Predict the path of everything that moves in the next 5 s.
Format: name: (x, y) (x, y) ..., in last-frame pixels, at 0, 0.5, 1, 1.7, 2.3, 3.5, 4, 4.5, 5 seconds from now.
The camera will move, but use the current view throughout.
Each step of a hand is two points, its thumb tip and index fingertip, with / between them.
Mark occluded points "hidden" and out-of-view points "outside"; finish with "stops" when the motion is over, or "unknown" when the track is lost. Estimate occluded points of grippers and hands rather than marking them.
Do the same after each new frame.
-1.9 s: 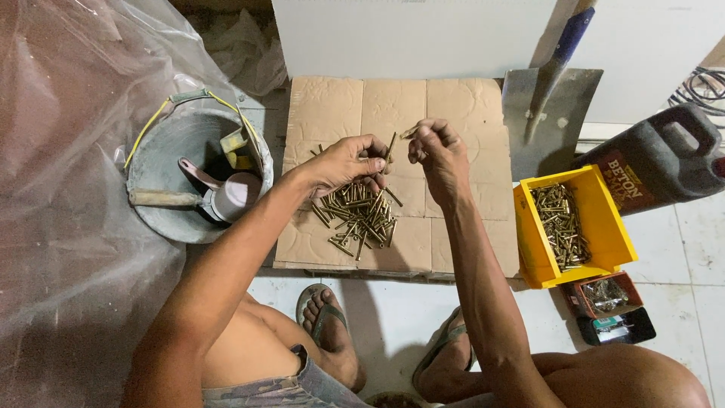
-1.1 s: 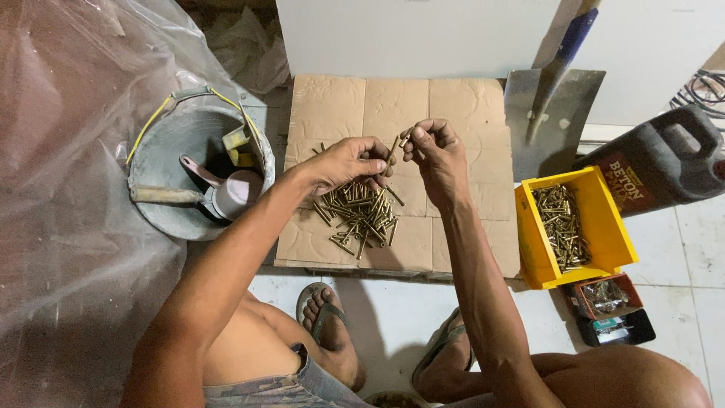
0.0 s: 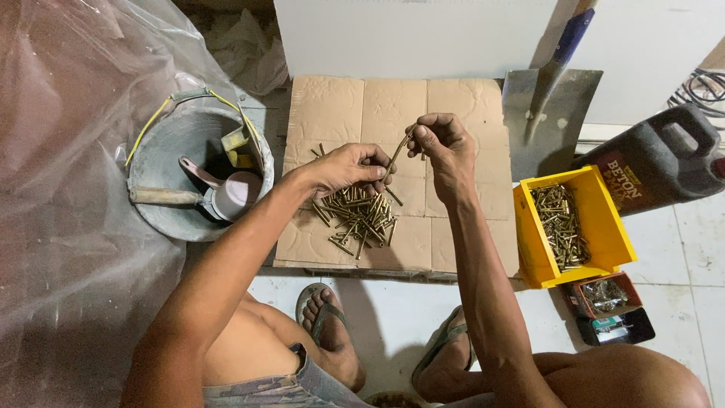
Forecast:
long brass anchor bolt: (392, 162) (394, 161) (390, 160) (380, 157) (365, 149) (366, 145) (358, 140) (352, 140) (350, 139)
brass anchor sleeve: (407, 137) (409, 139) (398, 149) (384, 153) (369, 144) (369, 141) (361, 136) (355, 136) (353, 136)
left hand: (387, 172)/(391, 168) (387, 171)/(391, 168) (386, 168)/(391, 162) (376, 164)/(375, 154) (360, 153)/(362, 152) (361, 151)/(363, 153) (354, 146)/(356, 149) (349, 146)/(350, 149) (347, 145)/(348, 148)
right hand: (419, 127)/(423, 120) (421, 128)/(424, 121) (409, 135)/(413, 127) (391, 148)/(396, 140) (379, 172)/(381, 164) (390, 209)/(393, 199) (390, 208)/(393, 197) (390, 216)/(389, 199) (393, 203)/(394, 194)

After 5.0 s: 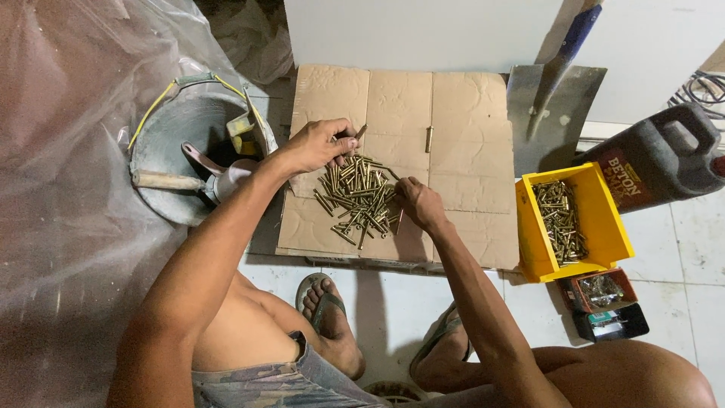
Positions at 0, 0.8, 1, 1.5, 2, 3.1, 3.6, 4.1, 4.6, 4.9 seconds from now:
long brass anchor bolt: (358, 135) (356, 141) (357, 140) (368, 140) (366, 143) (368, 151) (362, 149) (357, 148) (354, 141) (358, 137)
brass anchor sleeve: (361, 131) (360, 137) (360, 137) (372, 137) (369, 139) (371, 147) (366, 146) (360, 143) (356, 136) (359, 132)
brass bolt: hidden hidden hidden hidden hidden hidden (378, 153) (380, 158) (379, 160) (379, 180)
left hand: (356, 141)/(356, 144) (351, 148)/(355, 146) (351, 148)/(355, 147) (361, 147)/(364, 146) (357, 150)/(360, 151) (360, 157)/(362, 158) (354, 156)/(357, 157) (348, 155)/(352, 154) (346, 151)/(351, 145) (357, 148)/(361, 144)
right hand: (397, 200)/(398, 191) (400, 197)/(401, 192) (398, 194)/(401, 189) (371, 169)/(364, 163) (378, 170)/(374, 167) (359, 183)/(367, 173) (374, 159)/(373, 154) (387, 152)/(381, 144) (385, 155)/(380, 148) (375, 176)/(377, 170)

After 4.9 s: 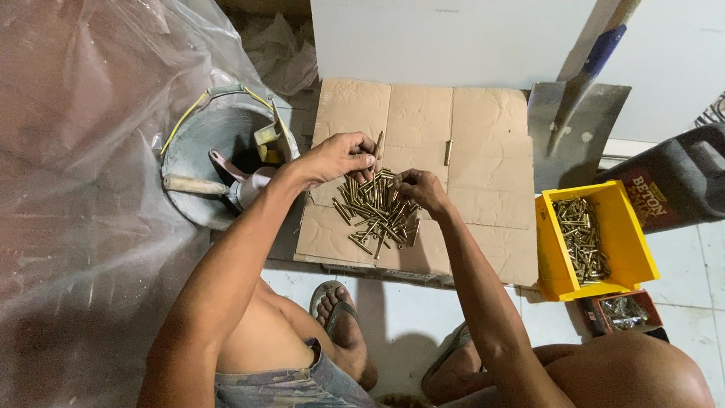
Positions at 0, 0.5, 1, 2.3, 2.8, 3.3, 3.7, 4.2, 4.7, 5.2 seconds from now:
long brass anchor bolt: (377, 148) (380, 149) (381, 162) (384, 150) (384, 149) (385, 153) (390, 148) (396, 161) (399, 157) (398, 151)
brass anchor sleeve: hidden hidden hidden hidden (409, 176) (416, 146) (415, 139) (423, 133) (423, 132) (416, 135)
right hand: (391, 187)/(394, 181) (393, 159)/(388, 154) (397, 146)/(396, 141) (414, 177)/(415, 172) (408, 172)/(408, 169) (419, 147)/(416, 142) (419, 138)/(416, 135) (430, 131)/(430, 127) (430, 130)/(429, 126) (421, 133)/(420, 128)

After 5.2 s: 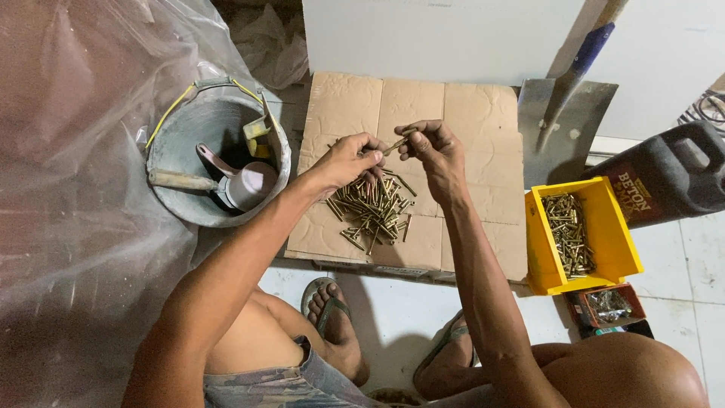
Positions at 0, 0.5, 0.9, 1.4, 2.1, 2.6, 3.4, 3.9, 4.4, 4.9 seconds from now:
long brass anchor bolt: (391, 148) (392, 149) (389, 149) (395, 133) (402, 143) (399, 145) (402, 136) (388, 149) (378, 148) (386, 154)
brass anchor sleeve: (409, 133) (408, 132) (406, 132) (419, 122) (427, 133) (430, 134) (440, 133) (399, 148) hidden hidden
left hand: (379, 155)/(385, 150) (387, 158)/(390, 147) (385, 160)/(387, 146) (381, 142)/(385, 131) (392, 149)/(390, 140) (397, 155)/(391, 134) (384, 141)/(375, 136) (388, 152)/(391, 147) (380, 138)/(381, 147) (384, 144)/(395, 148)
right hand: (414, 130)/(413, 126) (413, 134)/(414, 125) (412, 133)/(413, 124) (425, 127)/(430, 116) (431, 141)/(440, 129) (433, 141)/(442, 131) (447, 136)/(449, 129) (395, 153)/(397, 142) (401, 188)/(401, 185) (403, 197)/(406, 197)

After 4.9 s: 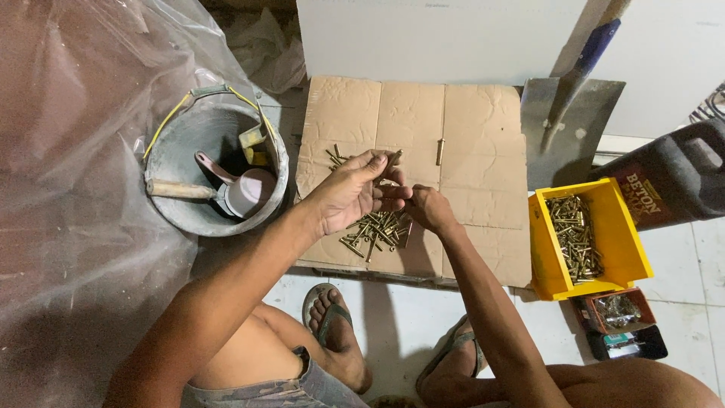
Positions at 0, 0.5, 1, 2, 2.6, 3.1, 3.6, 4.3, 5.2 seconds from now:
long brass anchor bolt: (389, 165) (399, 177) (394, 183) (391, 175) (381, 166) (382, 154) (385, 161) (386, 169) (387, 173)
small metal washer: hidden hidden hidden (400, 170) (392, 166) (390, 149) (396, 157) hidden hidden
left hand: (387, 156)/(397, 159) (398, 169)/(413, 166) (398, 165)/(414, 168) (390, 171)/(396, 174) (387, 162)/(384, 160) (385, 147)/(388, 147) (395, 156)/(396, 153) (397, 170)/(395, 162) (391, 174)/(388, 171)
right hand: (408, 204)/(411, 203) (412, 205)/(411, 205) (414, 200)/(415, 200) (401, 163)/(405, 159) (390, 173)/(392, 167) (422, 215)/(420, 208) (418, 210)/(416, 204) (404, 174)/(409, 158) (405, 170)/(405, 175)

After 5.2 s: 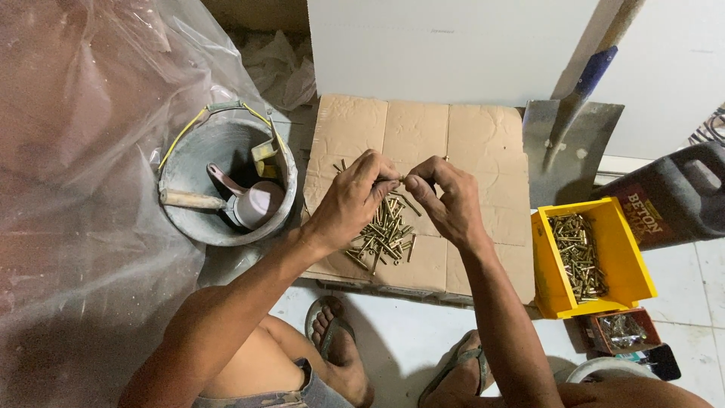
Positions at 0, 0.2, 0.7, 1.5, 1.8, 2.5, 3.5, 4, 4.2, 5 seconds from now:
long brass anchor bolt: (391, 179) (391, 178) (391, 179) (389, 187) (392, 185) (394, 178) (403, 179) (410, 174) (418, 175) (409, 179)
small brass nut: (406, 179) (406, 177) (406, 177) (399, 187) (403, 185) (412, 181) (421, 180) (424, 170) (430, 175) (420, 180)
left hand: (395, 181)/(392, 177) (396, 182)/(393, 177) (397, 180)/(396, 174) (371, 183)/(391, 183) (383, 184)/(396, 184) (362, 176)/(380, 170) (381, 174)/(383, 177) (408, 179)/(400, 177) stops
right hand: (408, 177)/(408, 182) (413, 176)/(413, 170) (411, 185)/(410, 176) (400, 191)/(407, 192) (406, 186)/(405, 202) (413, 185)/(415, 176) (418, 186)/(425, 185) (422, 178)/(426, 166) (428, 182)/(430, 180) (425, 176)/(422, 186)

